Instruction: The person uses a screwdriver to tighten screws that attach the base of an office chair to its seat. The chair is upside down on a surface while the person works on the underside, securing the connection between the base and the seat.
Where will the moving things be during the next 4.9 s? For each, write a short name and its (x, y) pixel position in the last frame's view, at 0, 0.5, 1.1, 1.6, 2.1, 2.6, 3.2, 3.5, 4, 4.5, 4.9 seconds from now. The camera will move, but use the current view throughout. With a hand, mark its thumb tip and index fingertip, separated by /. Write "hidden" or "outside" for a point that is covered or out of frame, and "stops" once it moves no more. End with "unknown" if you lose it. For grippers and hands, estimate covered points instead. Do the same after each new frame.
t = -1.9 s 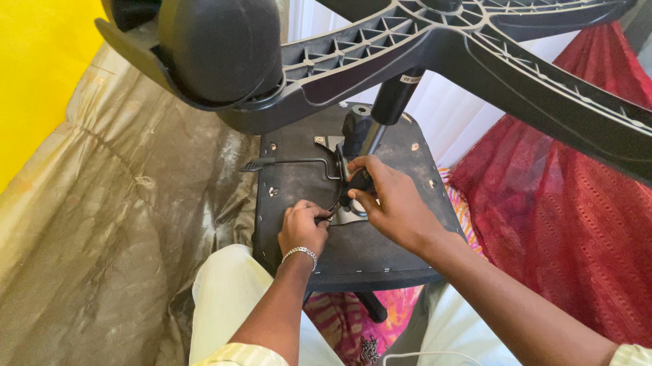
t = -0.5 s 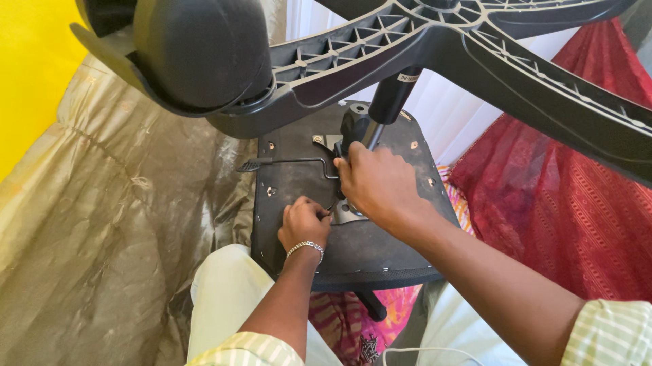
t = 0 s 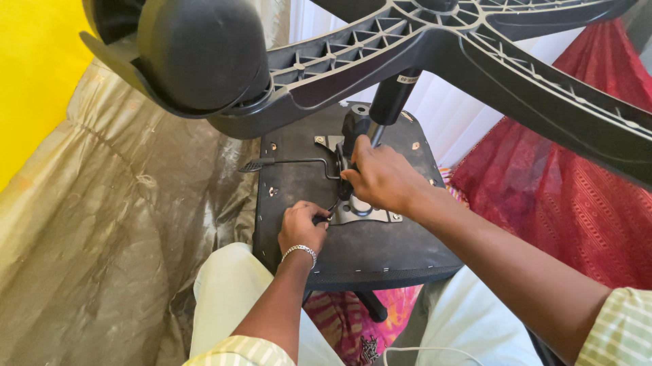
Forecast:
black-handled screwdriver: (345, 190) (340, 185) (343, 192) (340, 198) (338, 182) (344, 194) (342, 181) (345, 183) (355, 176) (351, 172) (349, 174)
left hand: (326, 225)/(327, 216) (329, 224)/(328, 209) (325, 231)/(329, 212) (321, 231)/(329, 214) (321, 235)/(328, 212) (324, 230)/(326, 208) (357, 195)/(350, 175) (353, 201)/(344, 182) (363, 195)/(357, 172) (359, 190)/(359, 171) (353, 196)/(342, 180)
right hand: (345, 174)/(359, 156) (323, 183)/(332, 158) (357, 196)/(343, 174) (338, 185)/(352, 174) (336, 173)/(355, 160) (342, 172)/(355, 155) (350, 181)/(352, 157) (347, 174)/(367, 158) (365, 181)/(357, 159) (359, 174)/(358, 156) (344, 184)/(355, 160)

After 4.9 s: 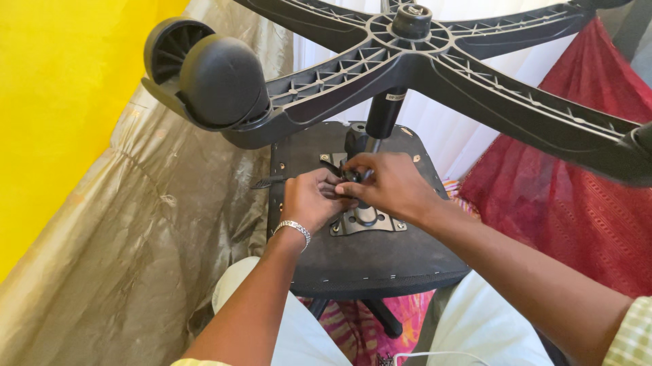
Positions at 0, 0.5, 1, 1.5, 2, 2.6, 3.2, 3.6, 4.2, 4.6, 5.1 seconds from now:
black-handled screwdriver: (348, 183) (354, 184) (348, 187) (342, 187) (341, 187) (355, 189) (345, 179) (347, 186) (352, 178) (347, 186) (344, 197)
left hand: (354, 203)/(343, 189) (359, 200)/(359, 175) (362, 200)/(346, 185) (358, 201)/(341, 190) (348, 198)/(351, 179) (364, 200)/(362, 186) (355, 194)/(340, 183) (353, 205)/(345, 191) (346, 201)/(343, 179) (359, 204)/(352, 191) (349, 213)/(343, 205)
right hand: (343, 192)/(352, 169) (362, 191)/(361, 168) (349, 185)/(365, 169) (343, 191)/(340, 174) (353, 187)/(347, 164) (360, 186)/(362, 170) (344, 181)/(358, 167) (344, 183)/(350, 166) (356, 182)/(351, 160) (346, 176)/(361, 175) (350, 206)/(342, 191)

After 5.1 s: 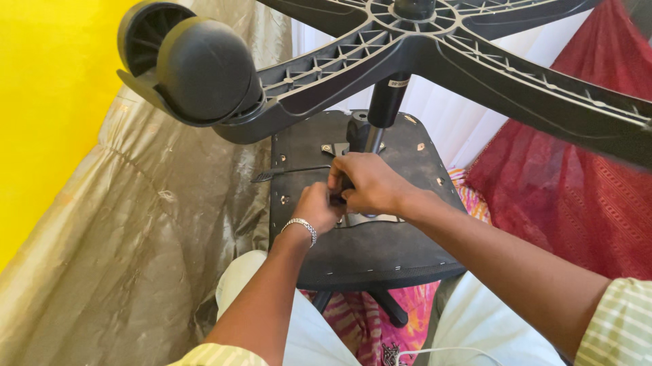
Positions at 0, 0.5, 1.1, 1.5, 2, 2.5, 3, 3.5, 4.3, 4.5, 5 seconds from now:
black-handled screwdriver: (341, 189) (342, 192) (354, 190) (350, 185) (346, 193) (345, 194) (341, 193) (345, 194) (347, 192) (347, 193) (341, 197)
left hand: (346, 206)/(341, 197) (334, 247)/(332, 217) (335, 242)/(331, 218) stops
right hand: (347, 199)/(338, 183) (341, 176)/(340, 174) (356, 175)/(378, 178) (357, 194)/(348, 180) (345, 182)/(353, 174) (335, 169)/(364, 175) (335, 190)/(348, 157) (356, 205)/(339, 195) (346, 167)/(371, 166) (350, 181)/(366, 180) (329, 167)/(355, 166)

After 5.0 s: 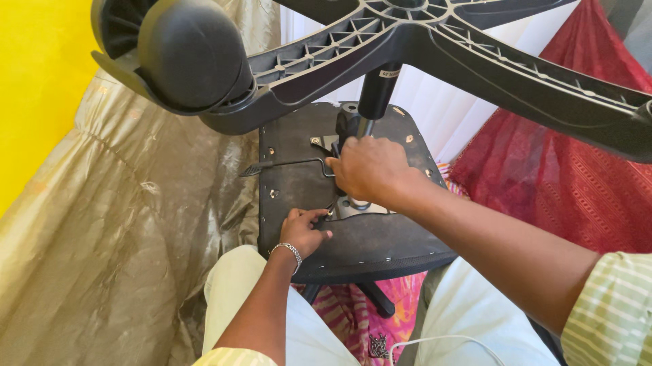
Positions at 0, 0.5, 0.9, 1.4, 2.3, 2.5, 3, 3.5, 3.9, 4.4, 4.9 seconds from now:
right hand: (328, 162)/(355, 161) (322, 192)/(319, 149) (331, 180)/(333, 163) (339, 167)/(356, 175) (331, 183)/(353, 156) (340, 172)/(348, 156) (346, 168)/(348, 156) (350, 170)/(353, 161) (338, 161)/(358, 157) (340, 161)/(361, 162) (346, 165)/(361, 161)

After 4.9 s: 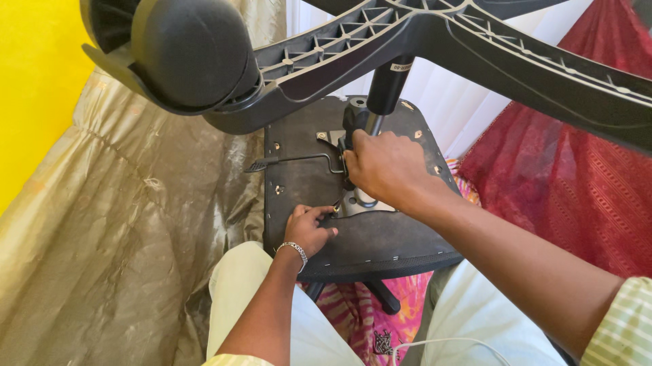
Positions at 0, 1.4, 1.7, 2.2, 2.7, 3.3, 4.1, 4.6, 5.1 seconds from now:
black-handled screwdriver: (347, 185) (385, 175) (390, 212) (381, 214) (409, 203) (449, 196) (431, 177) (422, 169) (420, 170)
small metal screw: (336, 208) (335, 213) (330, 213) (325, 212) (320, 211) hidden hidden hidden hidden
left hand: (336, 233)/(332, 210) (335, 228)/(333, 209) (332, 219)/(330, 212) (320, 205)/(321, 208) (321, 203)/(321, 201) (372, 196)/(368, 200) (390, 218)/(393, 198) stops
right hand: (353, 161)/(368, 157) (395, 157)/(405, 141) (418, 202)/(416, 207) (409, 212)/(409, 214) (441, 207)/(431, 210) (458, 192)/(484, 184) (431, 170)/(448, 149) (428, 148)/(434, 132) (420, 144)/(433, 135)

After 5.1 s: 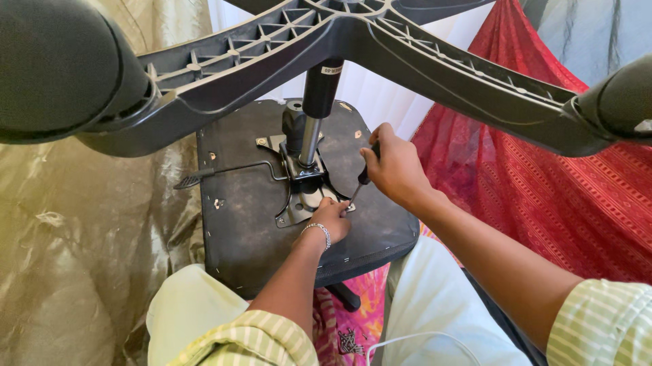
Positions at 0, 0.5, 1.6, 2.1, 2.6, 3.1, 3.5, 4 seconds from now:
black-handled screwdriver: (366, 175) (366, 168) (374, 159) (374, 160) (373, 164) (371, 162) stops
left hand: (346, 223)/(347, 202) (341, 224)/(345, 201) (379, 173)/(377, 146) (377, 174)/(377, 149) (378, 176)/(374, 151) (380, 177)/(368, 150) (378, 179)/(366, 153) (380, 177)/(370, 157)
right hand: (362, 148)/(375, 138) (378, 161)/(371, 140) (380, 153)/(383, 135) (377, 156)/(382, 134) (372, 159)/(383, 141) (368, 159)/(375, 144) (370, 162)/(378, 153) (370, 166)/(375, 149)

